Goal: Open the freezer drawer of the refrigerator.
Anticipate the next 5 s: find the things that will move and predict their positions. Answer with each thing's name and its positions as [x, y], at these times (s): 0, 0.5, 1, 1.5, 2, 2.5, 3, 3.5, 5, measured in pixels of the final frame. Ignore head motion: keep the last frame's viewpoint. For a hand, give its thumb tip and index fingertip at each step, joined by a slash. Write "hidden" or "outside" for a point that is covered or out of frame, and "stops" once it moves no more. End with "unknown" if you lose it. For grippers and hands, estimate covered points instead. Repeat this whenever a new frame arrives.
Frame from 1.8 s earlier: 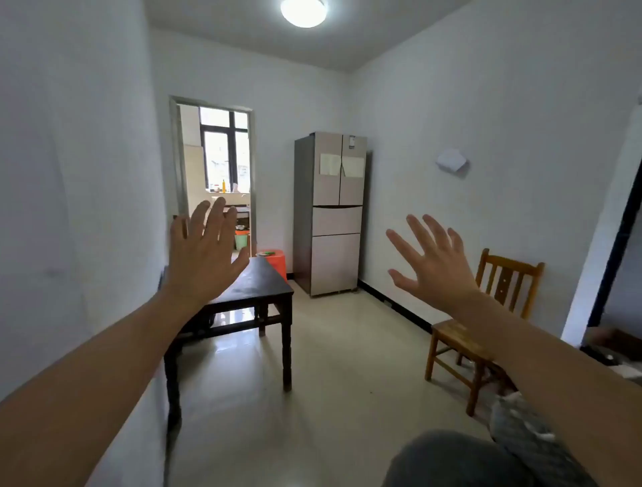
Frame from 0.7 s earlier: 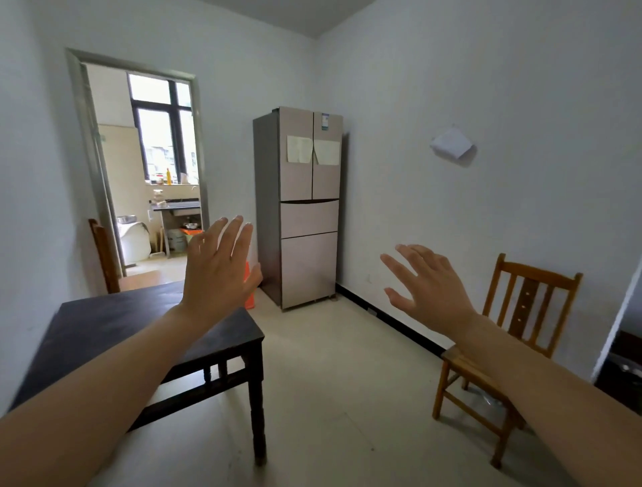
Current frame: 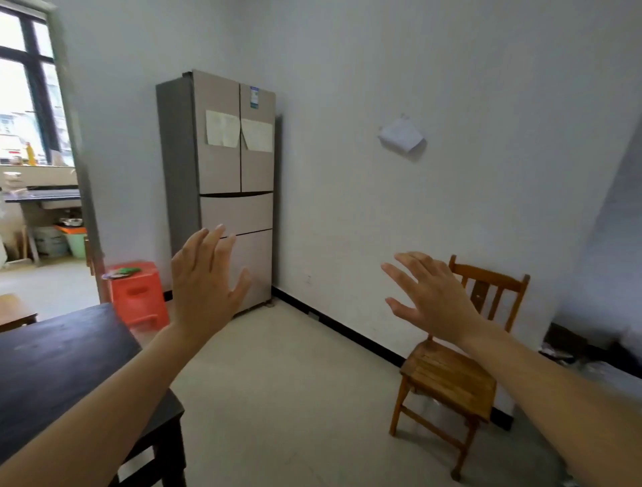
left hand: [244, 266]/[230, 240] [312, 260]/[299, 233] [314, 241]/[289, 234] [275, 225]/[261, 221] [270, 222]/[253, 218] [241, 218]/[225, 216] [218, 222]/[208, 218] [210, 217]/[210, 219] [222, 199]/[226, 198]
right hand: [386, 294]/[386, 262] [396, 269]/[397, 255] [369, 257]/[366, 242] [328, 229]/[325, 220] [311, 226]/[307, 219] [276, 231]/[269, 219] [250, 220]/[247, 213] [236, 210]/[233, 203] [242, 202]/[239, 204]

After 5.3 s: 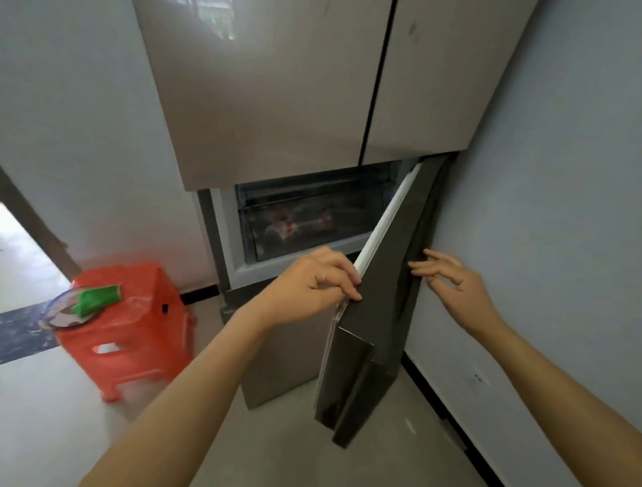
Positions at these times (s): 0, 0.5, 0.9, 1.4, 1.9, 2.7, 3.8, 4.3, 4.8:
middle freezer door: [383, 291] [439, 320] [474, 315] [491, 278] [488, 269] [477, 258] stops
clear plastic freezer drawer: [309, 223] [309, 223] [309, 223] [309, 223] [309, 223] [309, 223] [309, 223] [316, 222] [324, 232]
left hand: [348, 290]/[363, 301] [501, 286]/[519, 280] [621, 286]/[614, 255] [498, 277]/[494, 255] [464, 265]/[456, 242] [324, 332]/[307, 315] [278, 215]/[284, 213] [275, 212]/[280, 211] [281, 234]/[286, 230]
right hand: [422, 275]/[404, 271] [542, 295]/[532, 300] outside/[628, 273] [641, 289]/outside [634, 289]/outside [429, 293]/[438, 250] [352, 197]/[351, 201] [360, 191]/[362, 192] [369, 218]/[377, 212]

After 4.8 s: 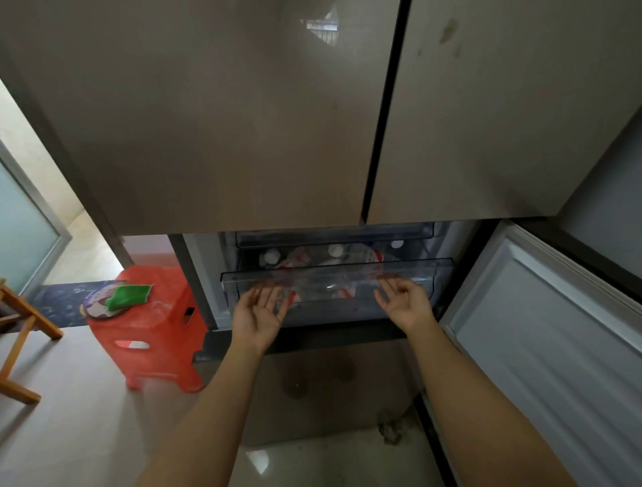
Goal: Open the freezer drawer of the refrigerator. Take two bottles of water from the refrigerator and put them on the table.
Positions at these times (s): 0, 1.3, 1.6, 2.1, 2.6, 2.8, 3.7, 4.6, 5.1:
clear plastic freezer drawer: [336, 286] [361, 362] stops
blue-label water bottle: hidden [378, 301] [378, 301] [378, 301] [378, 301] [370, 299] [417, 307] [413, 310] [411, 310]
red-label water bottle: hidden [293, 298] [293, 298] [293, 298] [293, 298] [293, 298] [297, 290] [282, 334] [266, 325]
left hand: [263, 288]/[267, 285] [258, 428]/[270, 419] [258, 424]/[271, 429] [308, 436]/[286, 394] [276, 367]/[266, 359] [280, 373]/[270, 371] [294, 320]/[269, 307] [275, 266]/[269, 270] [294, 317]/[222, 275]
right hand: [389, 286]/[397, 283] [440, 404]/[447, 406] [451, 412]/[439, 412] [447, 375]/[434, 367] [364, 322]/[363, 303] [362, 324]/[352, 287] [416, 328]/[449, 285] [416, 331]/[446, 287] [411, 336]/[434, 290]

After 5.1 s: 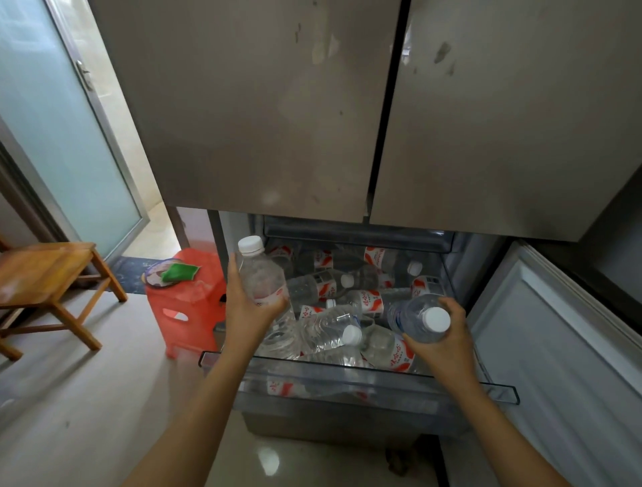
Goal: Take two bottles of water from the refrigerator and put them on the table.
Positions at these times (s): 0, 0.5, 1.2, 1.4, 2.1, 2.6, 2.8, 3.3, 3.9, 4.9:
blue-label water bottle: [413, 317] [420, 318] [456, 267] [455, 309] outside outside outside hidden hidden hidden
red-label water bottle: [267, 296] [277, 294] [279, 242] [280, 270] outside hidden hidden hidden hidden hidden
left hand: [291, 294]/[238, 246] [300, 307]/[271, 276] [295, 245]/[278, 201] [291, 270]/[285, 228] outside unknown
right hand: [399, 335]/[430, 295] [402, 333]/[440, 296] [447, 246]/[506, 186] [444, 291]/[493, 227] outside unknown

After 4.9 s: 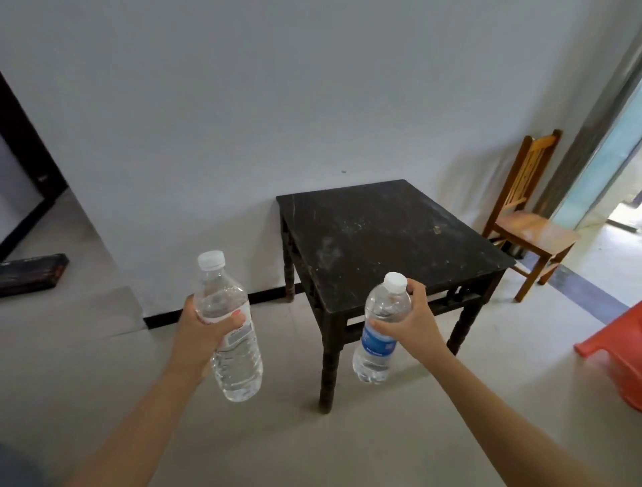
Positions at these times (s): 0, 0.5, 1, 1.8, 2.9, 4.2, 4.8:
blue-label water bottle: [382, 329] [327, 267] [290, 229] [325, 190] [333, 172] [329, 169] [329, 169]
red-label water bottle: [228, 328] [213, 262] [201, 205] [273, 171] [308, 171] stops
left hand: [245, 317]/[235, 295] [224, 251]/[214, 241] [208, 196]/[209, 192] [284, 166]/[277, 164] [314, 176]/[309, 163] [304, 181]/[298, 174] [295, 183]/[295, 173]
right hand: [368, 319]/[394, 278] [314, 257]/[337, 230] [281, 220]/[305, 201] [319, 183]/[336, 171] [328, 166]/[343, 159] [342, 184]/[362, 172] [341, 199]/[355, 187]

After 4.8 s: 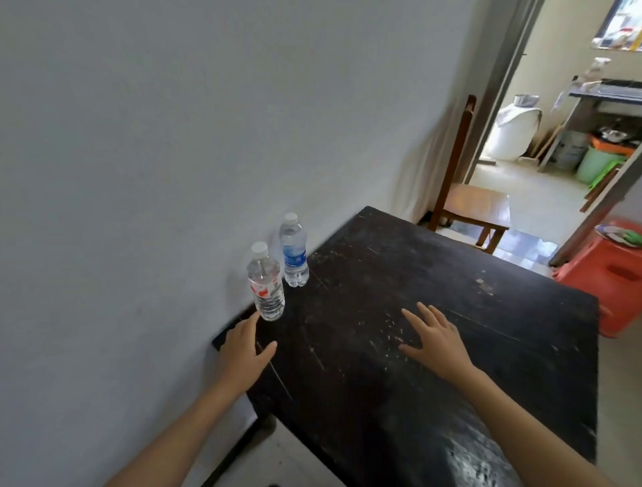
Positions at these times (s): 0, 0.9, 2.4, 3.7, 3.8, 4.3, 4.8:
left hand: [275, 340]/[256, 310] [332, 467]/[349, 405] unknown
right hand: [395, 340]/[401, 301] outside unknown

